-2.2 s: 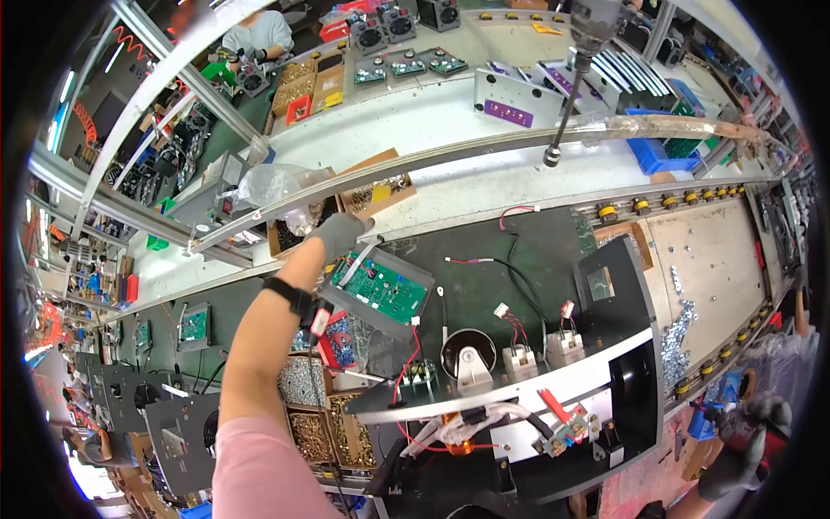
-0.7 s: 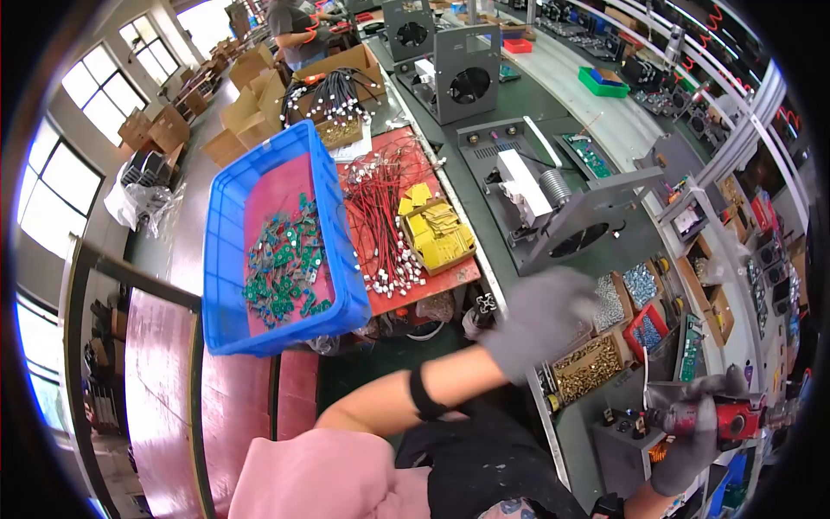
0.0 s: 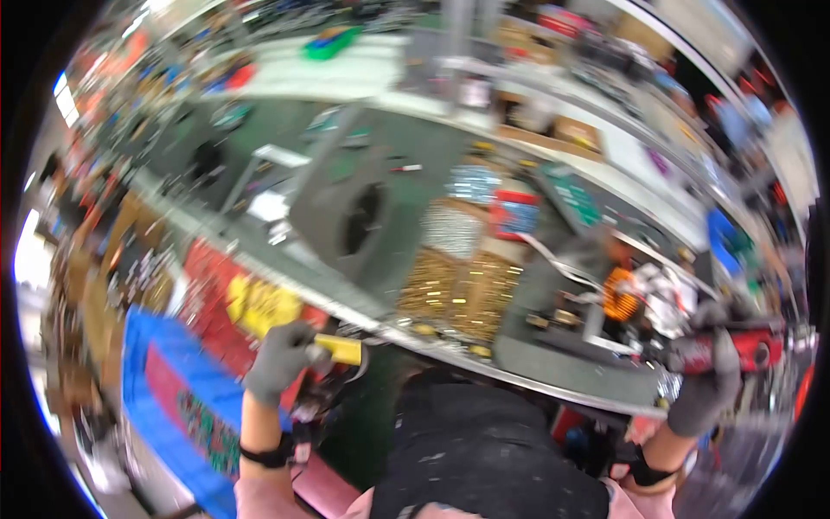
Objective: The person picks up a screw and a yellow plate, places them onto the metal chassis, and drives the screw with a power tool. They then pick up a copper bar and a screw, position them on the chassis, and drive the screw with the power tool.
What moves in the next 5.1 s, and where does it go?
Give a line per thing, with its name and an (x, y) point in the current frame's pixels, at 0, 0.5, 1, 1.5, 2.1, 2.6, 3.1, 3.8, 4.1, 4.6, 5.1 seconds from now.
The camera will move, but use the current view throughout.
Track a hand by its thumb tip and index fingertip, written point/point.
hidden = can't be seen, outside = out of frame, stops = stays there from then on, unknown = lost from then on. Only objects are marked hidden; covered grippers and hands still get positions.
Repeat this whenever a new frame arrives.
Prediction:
red pneumatic screwdriver: (729, 352) (781, 360) (764, 305) (750, 287) (749, 291) (777, 321) (775, 313) (768, 311) (752, 316) (741, 317) (740, 311)
yellow plate: (338, 349) (588, 337) (691, 314) stops
left hand: (325, 353)/(323, 347) (713, 317)/(711, 310) (696, 325)/(694, 300) (693, 318)/(692, 295) (695, 317)/(692, 298) (722, 298)/(716, 301) (717, 289)/(714, 304) (710, 294)/(706, 307) (705, 326)/(698, 333) (691, 358)/(687, 358) (702, 310)/(699, 310)
right hand: (722, 341)/(731, 291) (783, 353)/(789, 338) (759, 297)/(761, 285) (738, 280)/(744, 270) (736, 284)/(744, 272) (777, 324)/(784, 305) (772, 316)/(782, 300) (768, 312)/(774, 300) (745, 312)/(751, 301) (724, 308)/(733, 299) (723, 302)/(732, 295)

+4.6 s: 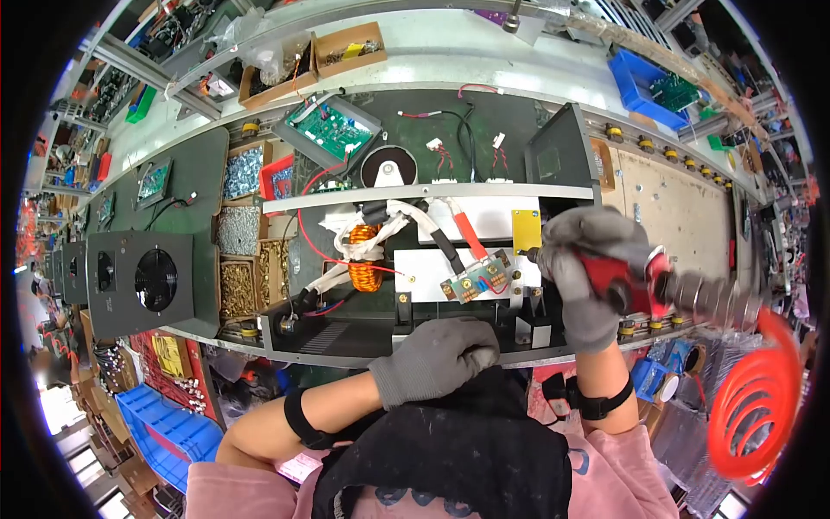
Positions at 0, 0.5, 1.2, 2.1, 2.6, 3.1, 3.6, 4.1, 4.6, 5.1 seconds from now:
red pneumatic screwdriver: (616, 275) (605, 262) (681, 325) (621, 203) (577, 170) (560, 145) (603, 170) (630, 190) (696, 339) (685, 305)
left hand: (490, 354)/(488, 351) (481, 270)/(492, 262) (520, 220)/(529, 255) (459, 233)/(482, 255) (222, 178)/(234, 180) (293, 181)/(290, 177) (277, 173)/(280, 170) (315, 161)/(324, 155) (508, 232)/(517, 266) (509, 228)/(523, 289)
right hand: (553, 255)/(576, 232) (542, 242)/(563, 225) (667, 355)/(712, 291) (579, 197)/(613, 155) (558, 171)/(580, 148) (544, 161)/(580, 136) (591, 177)/(618, 148) (574, 182)/(591, 160) (687, 372)/(738, 297) (659, 306)/(695, 242)

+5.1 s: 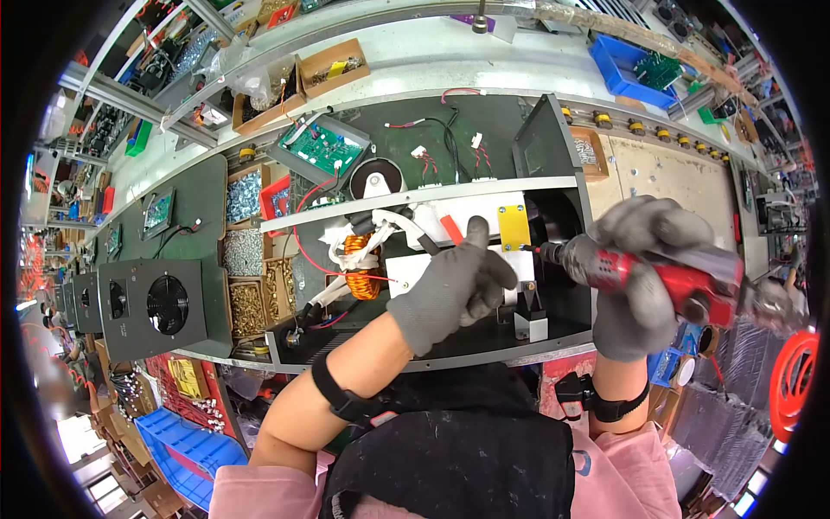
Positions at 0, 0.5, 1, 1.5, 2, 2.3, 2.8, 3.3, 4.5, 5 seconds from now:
red pneumatic screwdriver: (655, 276) (625, 253) (623, 230) (702, 382) (563, 410) (536, 411) (500, 408) stops
metal chassis with copper coil and wiring: (434, 270) (434, 270) (434, 270) (434, 270) (434, 270) (434, 271) (435, 257) (623, 239) (721, 241) (721, 241)
metal chassis with fan and heat sink: (154, 308) (154, 308) (154, 308) (154, 308) (154, 308) (154, 308) (154, 308) (136, 290) hidden (288, 310)
green conveyor pallet: (421, 140) (421, 140) (421, 140) (421, 140) (421, 140) (435, 132) (451, 139) (568, 192) (673, 211) (673, 211)
green conveyor pallet: (189, 221) (189, 221) (189, 221) (189, 221) (189, 221) (189, 221) (189, 221) (182, 225) hidden (292, 177)
left hand: (488, 224)/(509, 282) (448, 223)/(462, 268) (391, 225)/(387, 198) (414, 237)/(455, 209) (426, 252)/(457, 233) (424, 260)/(462, 239) (340, 248)/(358, 221) (204, 301)/(199, 294) (299, 325)/(286, 313) (373, 346)/(359, 320)
right hand: (632, 281)/(664, 210) (555, 233)/(582, 206) (556, 225)/(575, 194) (708, 390)/(732, 359) (544, 414)/(568, 410) (500, 408)/(534, 420) (344, 330)/(337, 308) (545, 304)/(569, 289) (664, 390)/(678, 393) (684, 393)/(697, 396)

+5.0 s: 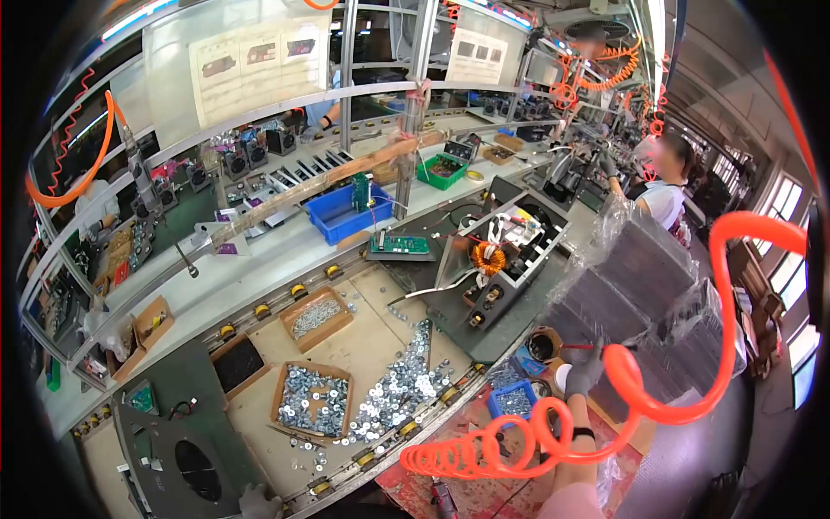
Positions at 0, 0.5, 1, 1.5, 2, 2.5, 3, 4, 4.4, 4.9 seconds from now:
metal chassis with fan and heat sink: (188, 461) (189, 470) (162, 482) (184, 468) (190, 464) (205, 463) (229, 463) (290, 425) stops
green conveyor pallet: (175, 396) (196, 402) (200, 402) (213, 405) (213, 406) (216, 401) (224, 401) (263, 362) stops
red-handled brush: (580, 346) (575, 494) hidden (107, 469) (117, 451) (116, 480) (102, 482) (619, 309) hidden hidden
left hand: (283, 500)/(266, 487) (322, 506)/(324, 495) (164, 496)/(152, 481) (173, 496)/(162, 488) (171, 496)/(161, 489) (171, 495)/(163, 490) (174, 495)/(166, 491) (216, 474)/(194, 462) outside/(221, 514) (217, 518)/(212, 518)
right hand: (582, 356)/(595, 345) (596, 440)/(601, 429) (147, 509)/(149, 496) (138, 462)/(139, 460) (143, 432)/(153, 445) (147, 474)/(145, 470) (161, 491)/(155, 481) (600, 324)/(601, 313) (582, 322)/(584, 319) (556, 406)/(559, 392)

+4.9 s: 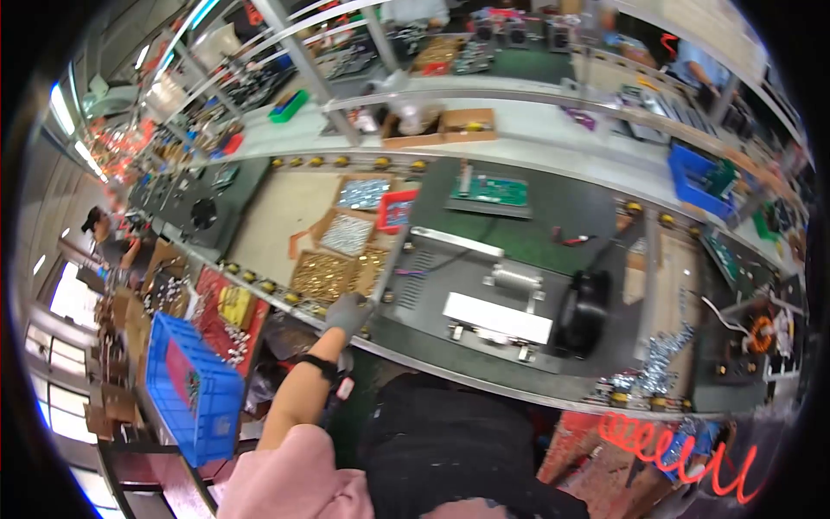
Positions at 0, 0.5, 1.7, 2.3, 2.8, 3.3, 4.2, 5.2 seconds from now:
copper bar: hidden (291, 239) (303, 234) (307, 229) (307, 258) (344, 256) (406, 239) (428, 221)
left hand: (369, 306)/(362, 301) (302, 247)/(302, 250) (299, 232)/(300, 234) (308, 236)/(309, 240) (316, 263)/(318, 261) (348, 261)/(343, 260) (404, 240)/(411, 240) (425, 221)/(428, 226)
right hand: (644, 486)/(656, 480) (527, 383)/(538, 367) (590, 350)/(595, 350) (605, 338)/(608, 340) (610, 303)/(614, 303) (618, 448)/(625, 443) (415, 265)/(420, 255) (429, 251)/(434, 244)

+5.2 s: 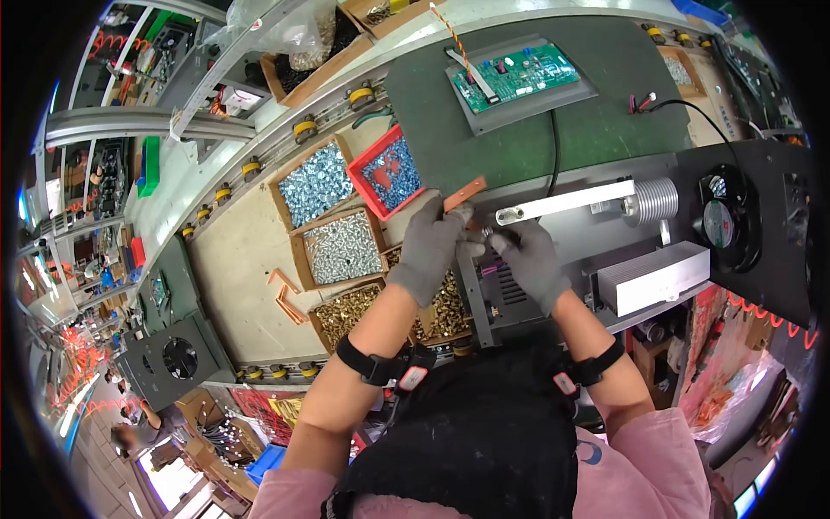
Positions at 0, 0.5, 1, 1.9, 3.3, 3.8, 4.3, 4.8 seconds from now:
metal chassis with fan and heat sink: (629, 240) (629, 240) (629, 240) (629, 240) (669, 218) (674, 231) stops
green conveyor pallet: (545, 136) (545, 136) (545, 136) (545, 136) (586, 122) (592, 127) stops
copper bar: (463, 195) (480, 185) (481, 184) (500, 177) (566, 165) (566, 218) (579, 237) (582, 230)
brass bolt: hidden hidden hidden hidden hidden (585, 284) (616, 259) (618, 256)
left hand: (464, 203)/(463, 200) (484, 204)/(472, 203) (483, 203)/(469, 208) (499, 198)/(487, 202) (554, 186)/(553, 181) (553, 233)/(550, 209) (559, 245)/(562, 224) (559, 244)/(560, 219)
right hand: (496, 239)/(491, 221) (486, 227)/(485, 224) (480, 214)/(496, 217) (511, 227)/(512, 234) (461, 242)/(461, 222) (582, 296)/(574, 281) (623, 256)/(621, 242) (631, 238)/(620, 228)

